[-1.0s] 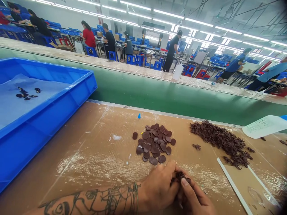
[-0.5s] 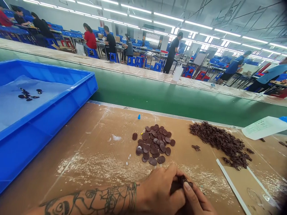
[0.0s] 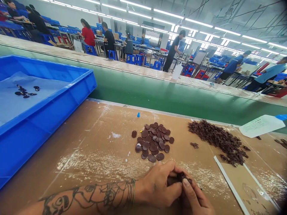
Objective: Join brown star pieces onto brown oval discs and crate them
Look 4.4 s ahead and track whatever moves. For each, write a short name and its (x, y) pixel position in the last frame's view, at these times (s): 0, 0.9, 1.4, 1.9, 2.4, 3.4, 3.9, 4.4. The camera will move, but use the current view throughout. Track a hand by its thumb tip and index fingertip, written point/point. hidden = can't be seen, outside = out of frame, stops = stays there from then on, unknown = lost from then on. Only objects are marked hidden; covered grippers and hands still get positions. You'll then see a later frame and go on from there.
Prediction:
left hand: (182, 187)/(186, 181) (183, 187)/(186, 179) (182, 186)/(184, 179) (182, 186)/(182, 179) (182, 186)/(184, 179) (183, 191)/(185, 177) (186, 197)/(188, 177) (184, 191)/(193, 186)

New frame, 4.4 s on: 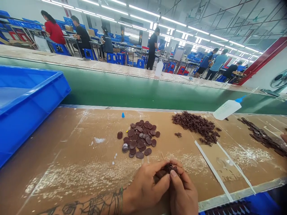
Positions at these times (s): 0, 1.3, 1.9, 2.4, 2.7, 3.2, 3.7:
brown oval disc with star piece: (170, 168) (169, 167) (169, 168) (170, 166) (169, 164) (191, 181) outside
left hand: (170, 176)/(177, 170) (168, 173)/(173, 175) (168, 173)/(173, 176) (168, 173)/(174, 174) (167, 171)/(173, 171) (168, 188)/(169, 161) (168, 176)/(165, 166)
right hand: (172, 172)/(170, 167) (172, 172)/(168, 169) (171, 173)/(168, 168) (172, 171)/(168, 167) (170, 172)/(168, 168) (193, 183)/(189, 183) outside

